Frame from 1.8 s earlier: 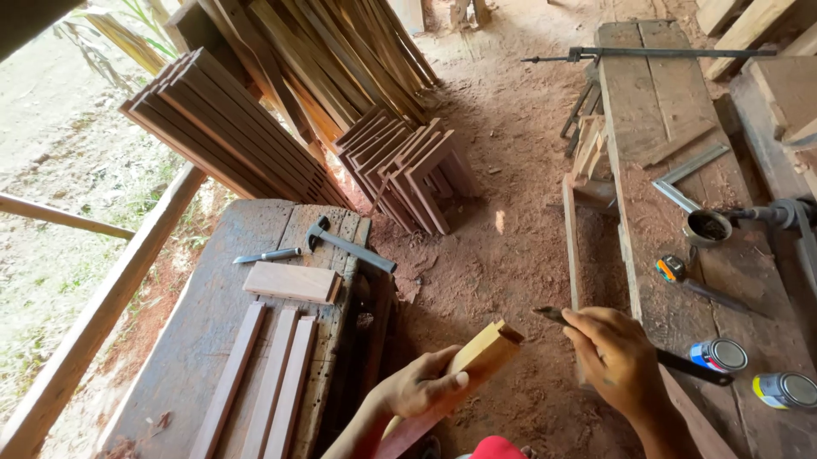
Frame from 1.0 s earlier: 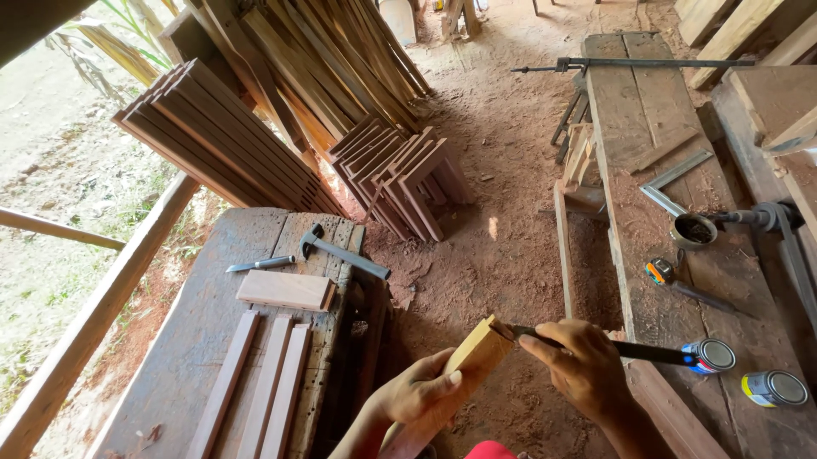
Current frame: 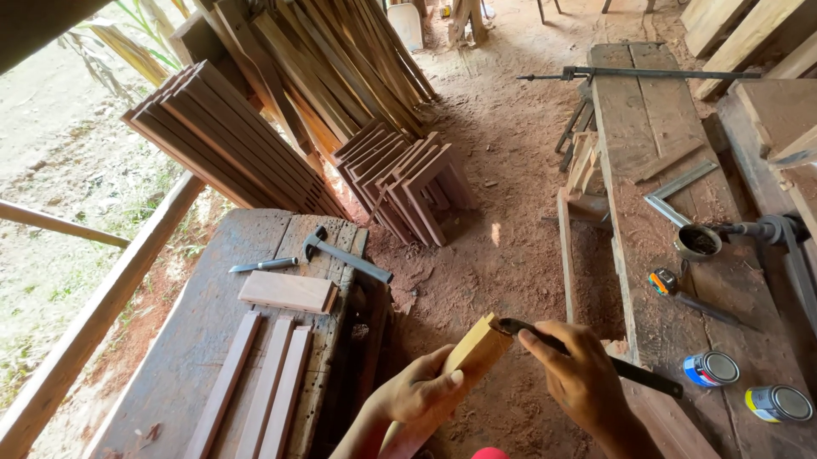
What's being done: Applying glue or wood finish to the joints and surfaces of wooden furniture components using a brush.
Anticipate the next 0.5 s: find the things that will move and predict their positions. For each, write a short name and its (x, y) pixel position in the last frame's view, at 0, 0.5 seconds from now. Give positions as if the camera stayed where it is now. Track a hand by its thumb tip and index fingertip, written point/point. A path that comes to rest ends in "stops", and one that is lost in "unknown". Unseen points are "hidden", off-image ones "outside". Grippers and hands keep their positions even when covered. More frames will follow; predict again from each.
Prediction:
long dark flat glue applicator blade: (588, 357) (592, 376)

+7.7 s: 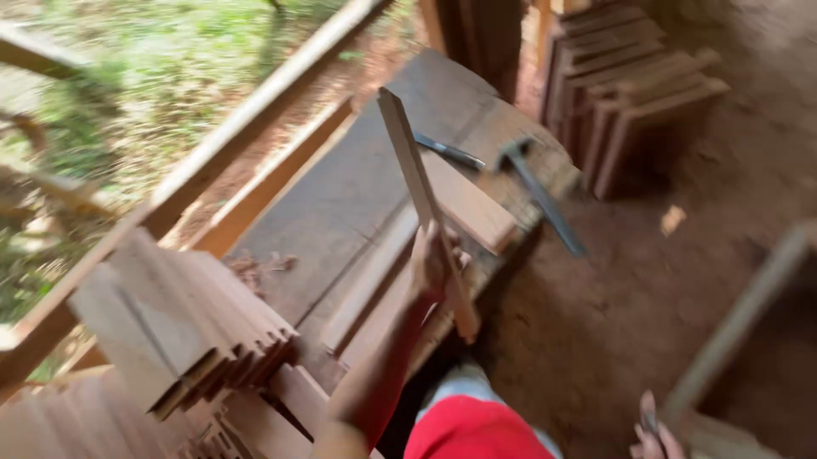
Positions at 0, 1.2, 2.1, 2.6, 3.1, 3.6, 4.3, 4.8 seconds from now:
light wooden rail with tenon ends: (426, 210) outside outside outside outside outside stops
long dark flat glue applicator blade: (651, 426) outside outside outside outside outside outside outside
left hand: (430, 224)/(443, 224) outside outside outside outside outside outside outside
right hand: (647, 433)/(646, 421) outside outside outside outside outside outside outside

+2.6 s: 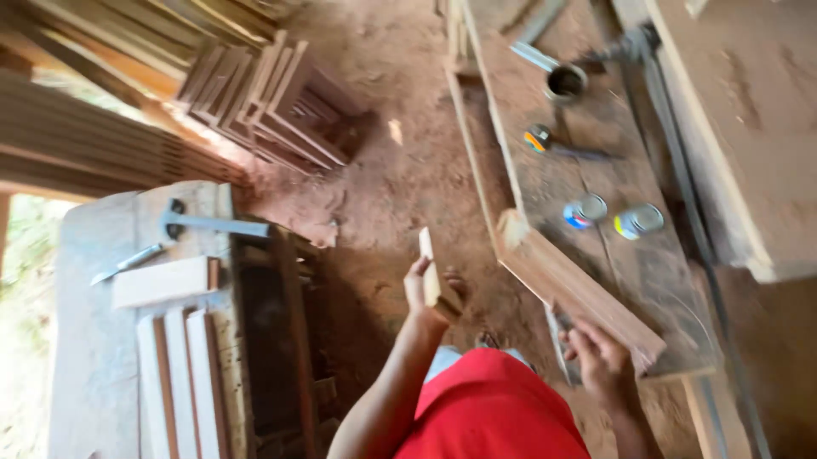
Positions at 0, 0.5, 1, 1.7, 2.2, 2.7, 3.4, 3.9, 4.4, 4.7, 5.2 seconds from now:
light wooden rail with tenon ends: (435, 274) (429, 270) (423, 269) (416, 270) (409, 268) (392, 265) (402, 271) (397, 267) (408, 261) (412, 257) (413, 245)
long dark flat glue applicator blade: (581, 342) (539, 350) (542, 346) (529, 356) (541, 350) (551, 358) (546, 359) (597, 313) (642, 420) (634, 416) (619, 371)
left hand: (426, 257)/(444, 266) (415, 251)/(435, 259) (410, 250)/(431, 260) (400, 252)/(422, 261) (398, 257)/(419, 267) (374, 256)/(402, 262) (385, 258)/(406, 266) (385, 256)/(415, 266) (393, 246)/(421, 253) (396, 246)/(422, 257) (396, 234)/(422, 238)
right hand: (575, 339)/(573, 320) (501, 343)/(485, 323) (492, 349)/(476, 328) (488, 347)/(481, 325) (495, 345)/(484, 327) (507, 351)/(500, 329) (502, 354)/(499, 335) (566, 298)/(575, 271) (622, 382)/(623, 369) (610, 375)/(611, 360) (623, 373)/(617, 362)

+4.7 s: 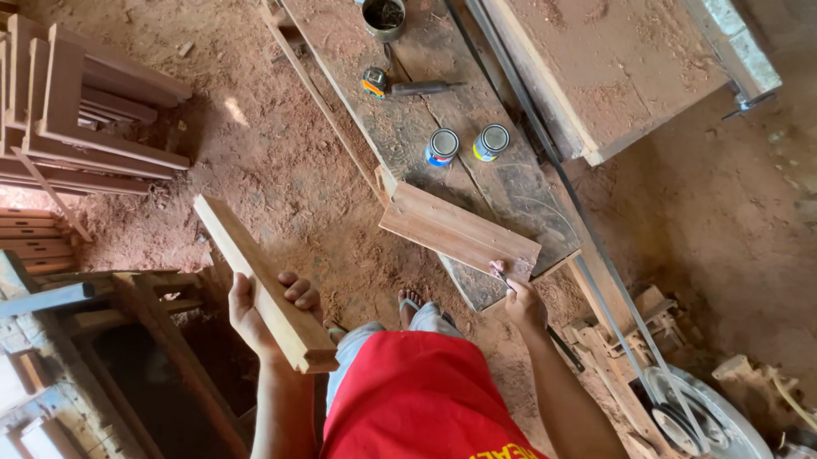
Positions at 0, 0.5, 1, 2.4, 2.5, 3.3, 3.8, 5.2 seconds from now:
light wooden rail with tenon ends: (264, 284) (259, 270) (255, 282) (151, 320) (157, 318) (239, 291) (276, 297) (286, 292)
long dark flat glue applicator blade: (539, 319) (516, 288) (439, 320) (437, 310) (444, 306) (422, 318) (432, 286) (424, 313)
left hand: (239, 280)/(276, 278) (229, 268)/(268, 257) (268, 285)/(269, 257) (235, 324)/(144, 317) (237, 325)/(157, 299) (240, 296)/(248, 273) (262, 296)/(277, 276) (275, 290)/(291, 271)
right hand: (512, 293)/(508, 279) (520, 288)/(513, 280) (429, 328)/(408, 316) (392, 333)/(363, 334) (397, 324)/(371, 325) (394, 333)/(378, 324) (396, 292)/(377, 285) (379, 337)/(370, 333)

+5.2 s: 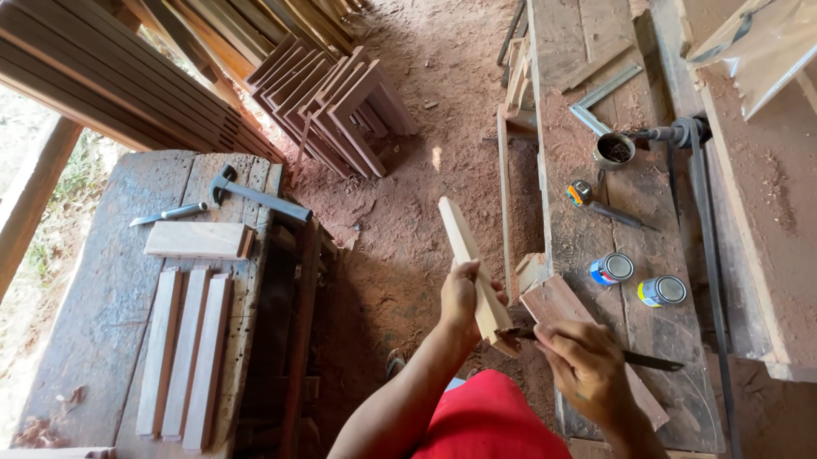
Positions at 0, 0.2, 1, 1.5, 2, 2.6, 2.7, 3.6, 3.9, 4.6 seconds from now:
light wooden rail with tenon ends: (475, 273) (469, 268) (449, 255) (457, 261) (431, 236) (391, 239) (389, 235) (423, 232) (463, 259) (457, 257)
long dark flat glue applicator blade: (595, 349) (616, 338) (616, 374) (605, 364) (631, 364) (576, 375) (574, 351) (604, 348) (580, 338) (659, 307)
left hand: (476, 265)/(483, 262) (475, 266)/(473, 253) (452, 252)/(465, 252) (457, 258)/(466, 252) (444, 245)/(423, 216) (415, 245)/(374, 231) (417, 248)/(373, 228) (429, 238)/(429, 225) (459, 252)/(462, 247) (456, 246)/(462, 251)
right hand: (539, 345)/(541, 336) (559, 326)/(558, 316) (577, 358)/(592, 331) (550, 358)/(539, 344) (565, 354)/(572, 330) (549, 362)/(541, 343) (565, 349)/(556, 329) (569, 342)/(556, 315) (539, 339)/(530, 317) (606, 269)/(597, 262)

